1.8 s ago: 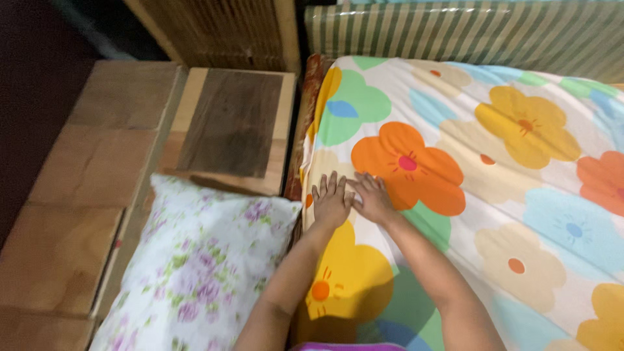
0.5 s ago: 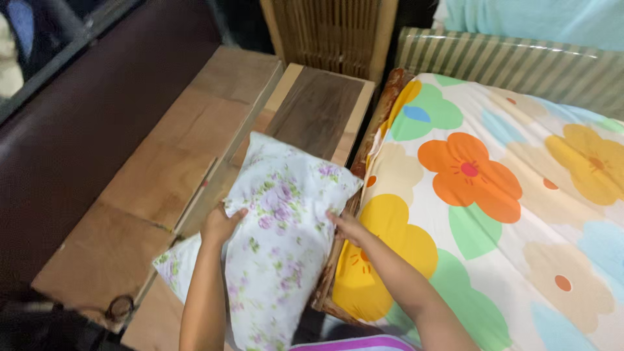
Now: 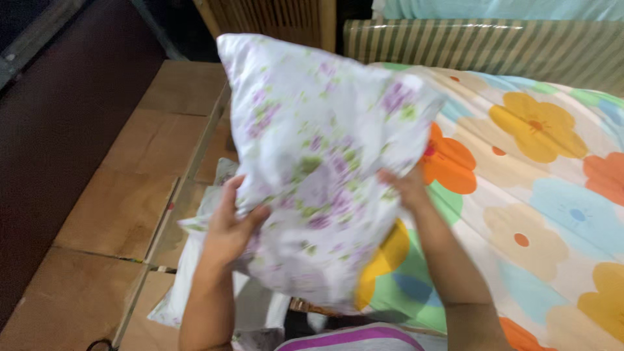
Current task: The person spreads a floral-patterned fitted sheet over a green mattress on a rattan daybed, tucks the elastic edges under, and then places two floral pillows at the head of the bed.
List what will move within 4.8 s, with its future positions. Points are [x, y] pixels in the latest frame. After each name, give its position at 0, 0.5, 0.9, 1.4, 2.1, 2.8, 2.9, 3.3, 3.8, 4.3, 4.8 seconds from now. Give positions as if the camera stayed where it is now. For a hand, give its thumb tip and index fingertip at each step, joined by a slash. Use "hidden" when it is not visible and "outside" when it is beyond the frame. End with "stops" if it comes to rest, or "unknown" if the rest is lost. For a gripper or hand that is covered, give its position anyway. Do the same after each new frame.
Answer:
pale lilac floral pillow: [322, 175] [402, 188] [467, 132] [445, 95] stops
white pillow with purple flowers: [224, 174] [224, 174] [224, 174] [224, 174] [289, 187] [265, 300] [341, 93] [418, 225] [446, 226] stops
white finely striped cloth: [219, 283] [219, 283] [219, 283] [219, 283] [270, 254] [288, 198] [318, 191] [425, 225] [450, 208] outside [457, 190]
left hand: [269, 208]/[252, 175] [355, 219]/[331, 186] [393, 161]/[382, 126] [343, 182]/[332, 161] [236, 255]/[197, 247] [233, 208]/[217, 195] [255, 199]/[236, 183] [365, 222]/[345, 201] [371, 199]/[356, 177] [378, 194]/[371, 177] [332, 166]/[354, 161]
right hand: [379, 176]/[392, 146] [426, 175]/[434, 160] [477, 120]/[492, 97] [409, 169]/[412, 150] [306, 219]/[316, 211] [338, 177]/[337, 171] [374, 164]/[377, 150] [463, 186]/[463, 184] [488, 186]/[471, 187] outside [484, 235]/[481, 218]

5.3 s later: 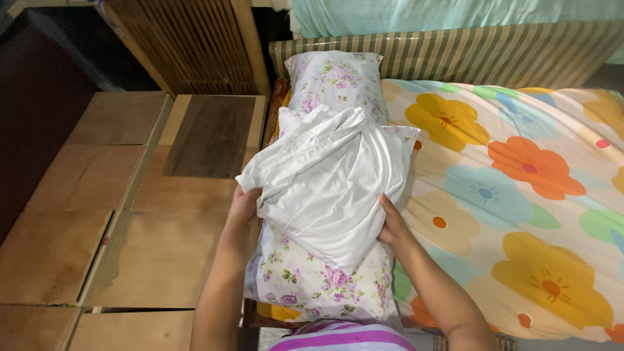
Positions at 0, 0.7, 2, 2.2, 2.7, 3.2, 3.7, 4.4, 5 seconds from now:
white finely striped cloth: [329, 185] [404, 87] [369, 159] [366, 157] [376, 135] outside outside outside outside
left hand: [264, 189]/[264, 172] [275, 175]/[280, 165] [318, 174]/[306, 163] [312, 174]/[298, 168] [328, 170]/[317, 162] [396, 125]/[375, 86] outside outside outside
right hand: [382, 196]/[361, 194] [388, 152]/[384, 112] [351, 188]/[356, 166] [347, 186]/[352, 163] [364, 168]/[366, 134] [395, 113]/[394, 107] [448, 150]/[449, 130] [546, 107]/[546, 85] [588, 66]/[585, 52]

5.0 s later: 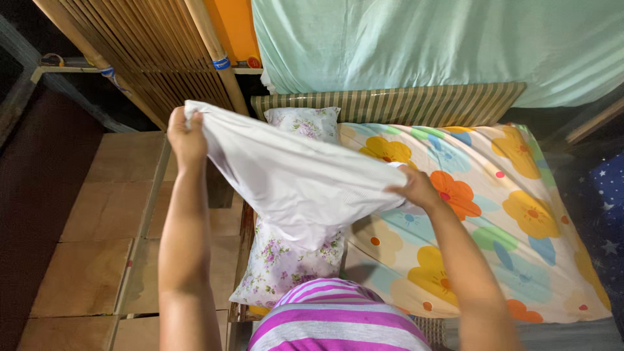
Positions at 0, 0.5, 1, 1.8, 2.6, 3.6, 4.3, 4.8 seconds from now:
white finely striped cloth: [297, 175] [307, 159] [317, 163] [313, 137] [296, 170] [292, 196] [306, 158] [347, 194]
left hand: [200, 114]/[202, 114] [197, 121]/[198, 119] [149, 122]/[153, 124] [207, 210]/[205, 196] [173, 194]/[174, 183] [226, 221]/[216, 216] [303, 165]/[301, 152] [308, 167]/[334, 148]
right hand: [389, 184]/[394, 171] [439, 137]/[432, 130] [488, 128]/[487, 121] [416, 177]/[424, 177] [426, 180]/[430, 184] [344, 184]/[350, 165] [342, 165]/[346, 154] [406, 144]/[390, 136]

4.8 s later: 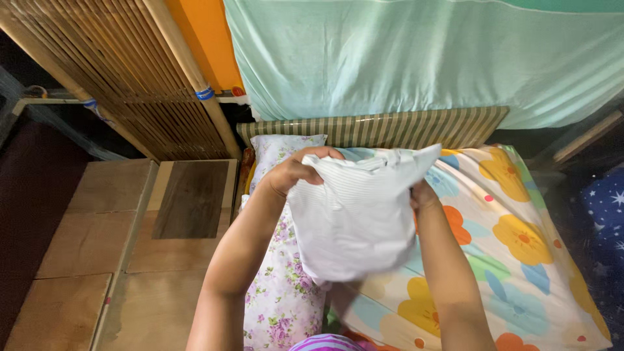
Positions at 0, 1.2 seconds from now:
white finely striped cloth: [353, 210] [299, 212]
left hand: [316, 182]/[341, 163] [246, 266]/[264, 245]
right hand: [410, 160]/[394, 152] [370, 233]/[360, 226]

